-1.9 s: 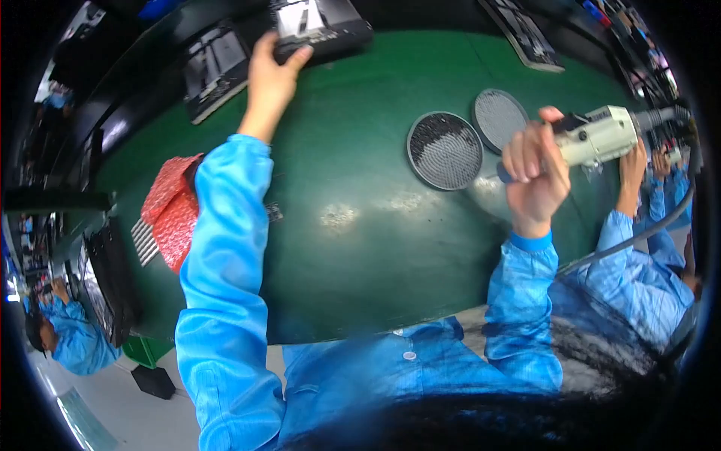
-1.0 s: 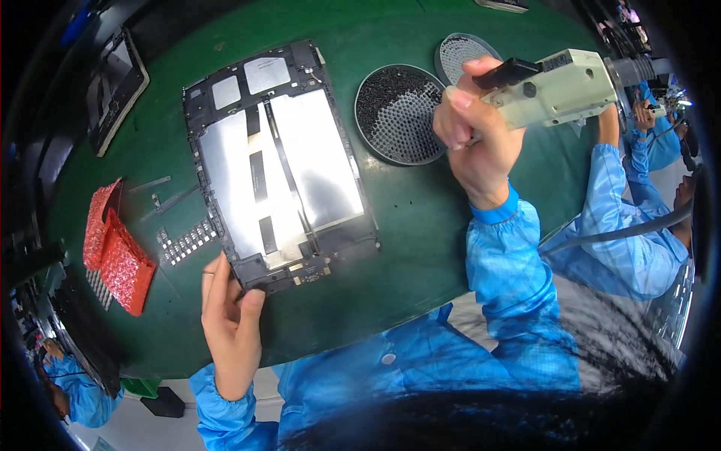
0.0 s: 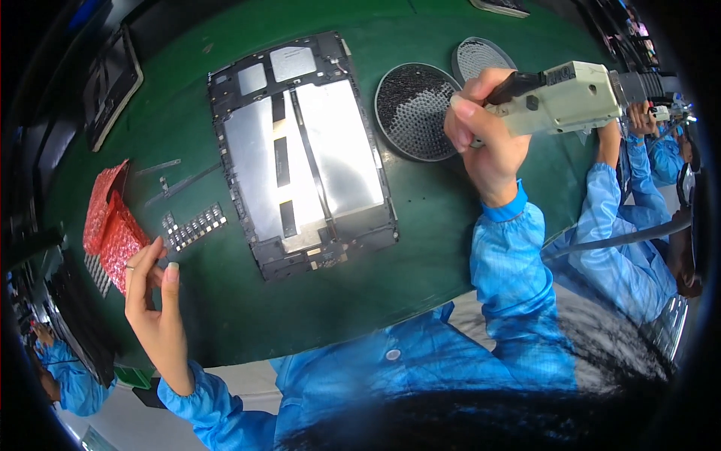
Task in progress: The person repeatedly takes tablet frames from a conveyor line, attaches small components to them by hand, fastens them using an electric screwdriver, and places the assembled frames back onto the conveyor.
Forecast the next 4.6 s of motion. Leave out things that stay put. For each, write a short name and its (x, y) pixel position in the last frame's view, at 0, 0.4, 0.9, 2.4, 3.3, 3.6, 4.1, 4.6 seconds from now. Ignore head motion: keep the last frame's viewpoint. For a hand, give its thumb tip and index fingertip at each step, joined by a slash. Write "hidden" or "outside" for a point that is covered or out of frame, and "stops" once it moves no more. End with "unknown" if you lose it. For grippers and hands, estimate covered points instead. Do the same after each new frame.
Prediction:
electric screwdriver: (554, 101) (601, 137) (576, 179) (463, 156) (298, 204) (250, 196) (237, 191) (296, 111)
left hand: (172, 267)/(158, 242) (210, 238)/(181, 197) (190, 219)/(161, 191) (236, 212)/(242, 196) (268, 234)/(255, 199) (269, 237)/(257, 201) (269, 235)/(257, 202) (259, 219)/(248, 175)
right hand: (461, 102)/(473, 83) (540, 112)/(541, 63) (452, 165)/(457, 91) (268, 191)/(262, 121) (236, 194)/(222, 125) (204, 185)/(190, 138) (204, 187)/(199, 151) (195, 193)/(204, 175)

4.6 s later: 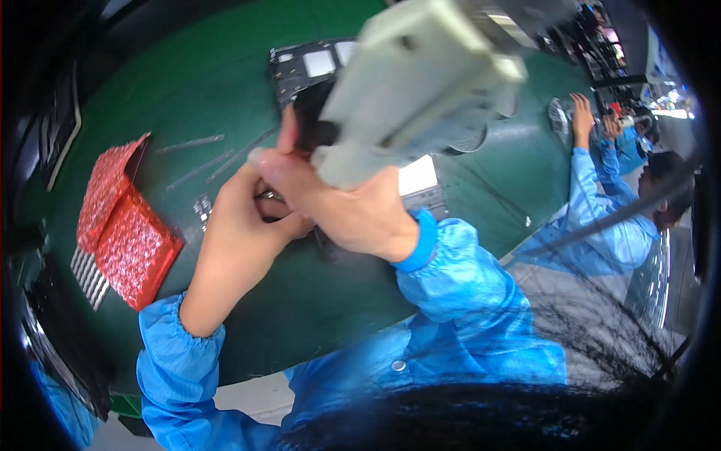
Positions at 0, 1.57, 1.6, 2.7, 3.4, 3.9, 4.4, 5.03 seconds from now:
electric screwdriver: (411, 90) (581, 121) (582, 122) (438, 196) (434, 194) (414, 179) (614, 131) (602, 130)
black tablet frame with silver panels: (344, 130) (344, 130) (344, 130) (344, 130) (344, 130) (344, 130) (353, 143) (159, 37)
left hand: (313, 215)/(298, 167) (297, 233)/(277, 209) (297, 233)/(277, 208) (318, 209)/(299, 199) (316, 211)/(299, 199) (304, 235)/(285, 204) (317, 260)/(262, 188) (118, 85)/(121, 81)
right hand: (265, 169)/(280, 148) (526, 97)/(533, 85) (525, 97)/(533, 86) (334, 181)/(346, 145) (327, 184)/(349, 155) (283, 209)/(299, 184) (565, 97)/(571, 77) (567, 101)/(566, 82)

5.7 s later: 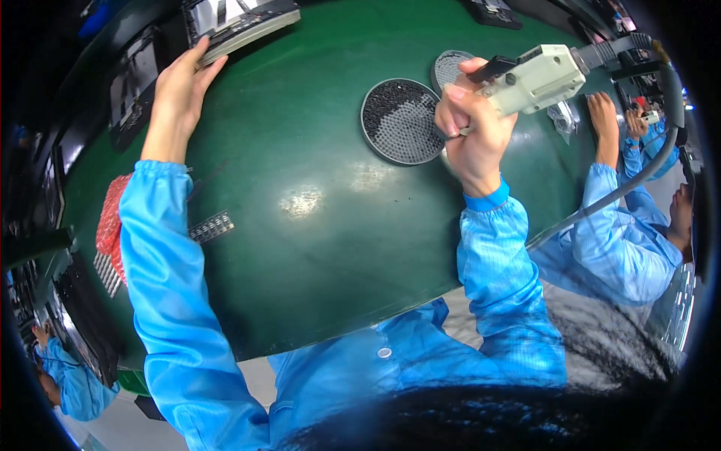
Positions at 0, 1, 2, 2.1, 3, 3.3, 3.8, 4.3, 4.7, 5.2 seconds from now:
electric screwdriver: (530, 82) (525, 96) (502, 102) (495, 105) (297, 88) (272, 95) (238, 109) (254, 110) (242, 114) (236, 119)
black tablet frame with silver panels and pale rim: (239, 20) (293, 134) stops
left hand: (203, 38)/(208, 45) (236, 236)/(226, 193) (196, 225)/(187, 221) (197, 216)/(187, 211) (245, 189)/(247, 173) (249, 193)/(232, 173) (250, 195)/(237, 177) (248, 195)/(236, 178) (247, 199)/(242, 188) (247, 195)/(247, 183)
right hand: (454, 86)/(460, 63) (448, 104)/(452, 83) (418, 110)/(420, 84) (406, 111)/(410, 87) (225, 132)/(226, 106) (209, 137)/(210, 106) (201, 144)/(204, 118) (206, 148)/(209, 124) (209, 140)/(210, 108) (205, 147)/(203, 115)

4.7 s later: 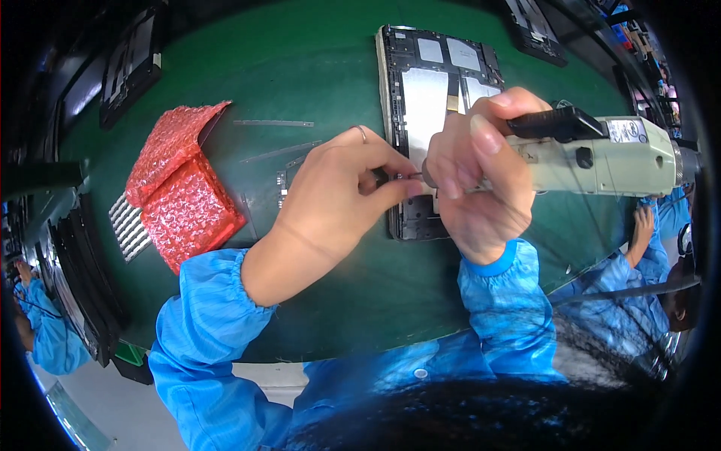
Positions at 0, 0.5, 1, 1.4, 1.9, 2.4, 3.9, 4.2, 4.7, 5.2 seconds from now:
electric screwdriver: (591, 158) (588, 158) (581, 148) (565, 133) (515, 102) (450, 83) (597, 156) (573, 164) (524, 159) (526, 155)
left hand: (400, 190)/(391, 175) (405, 186)/(406, 172) (399, 196)/(389, 151) (404, 187)/(383, 160) (391, 177)/(370, 155) (372, 169)/(366, 135) (382, 178)/(366, 158) (388, 167)/(367, 156) (392, 166)/(374, 154) (392, 166)/(377, 153)
right hand: (480, 126)/(493, 89) (475, 133)/(487, 93) (463, 122)/(475, 84) (441, 116)/(449, 88) (385, 112)/(401, 102) (382, 115)/(388, 83) (545, 135)/(555, 114) (484, 141)/(503, 96) (446, 140)/(455, 102) (429, 135)/(452, 112)

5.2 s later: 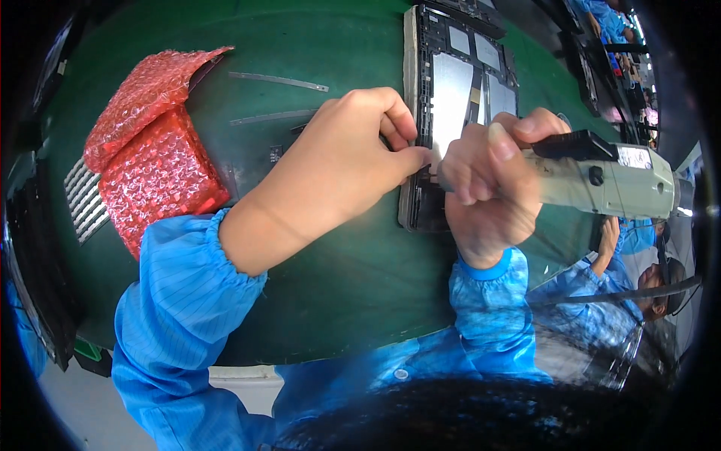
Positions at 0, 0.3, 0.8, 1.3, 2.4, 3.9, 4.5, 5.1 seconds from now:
electric screwdriver: (597, 180) (580, 176) (625, 204) (656, 207) (624, 199) (646, 227) (649, 200) (633, 183)
black tablet frame with silver panels and pale rim: (464, 113) (464, 113) (492, 121) outside outside stops
black tablet frame with silver panels: (471, 11) (471, 11) (471, 11) (471, 11) outside (462, 134) stops
left hand: (423, 157)/(405, 140) (415, 161)/(401, 143) (454, 233)/(442, 134) outside (391, 1)/(380, 4) (383, 207)/(383, 186) (430, 195)/(445, 173) (435, 190)/(413, 154)
right hand: (501, 134)/(527, 116) (460, 128)/(492, 125) (585, 167)/(585, 146) (644, 186)/(639, 151) (590, 179)/(596, 161) (617, 203)/(623, 170) (587, 166)/(582, 124) (546, 144)/(543, 107)

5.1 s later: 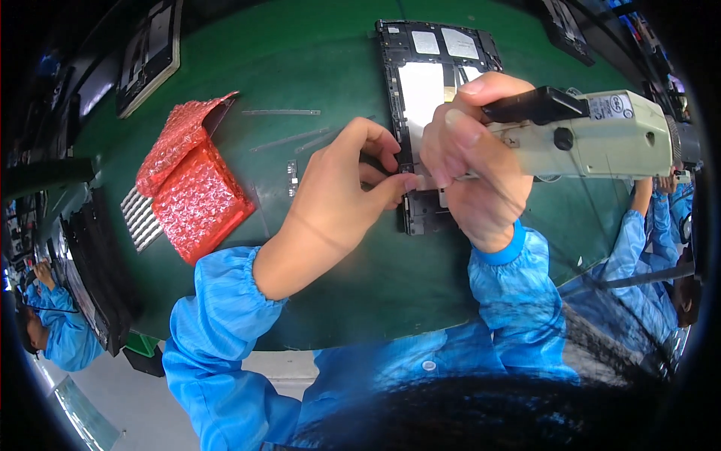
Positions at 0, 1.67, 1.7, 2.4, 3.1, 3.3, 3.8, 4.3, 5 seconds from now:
electric screwdriver: (584, 138) (494, 98) (496, 98) (626, 149) (622, 145) (621, 147) (620, 151) (622, 147) (582, 189)
left hand: (409, 182)/(387, 153) (388, 181)/(378, 147) (384, 181)/(375, 149) (386, 182)/(367, 152) (390, 180)/(371, 152) (390, 181)/(371, 153) (391, 181)/(372, 152) (396, 180)/(376, 149) (402, 165)/(387, 147)
right hand: (460, 123)/(456, 89) (391, 129)/(402, 101) (388, 127)/(398, 101) (577, 122)/(585, 111) (573, 120)/(578, 111) (565, 122)/(573, 112) (568, 126)/(579, 110) (573, 119)/(583, 107) (464, 159)/(484, 112)

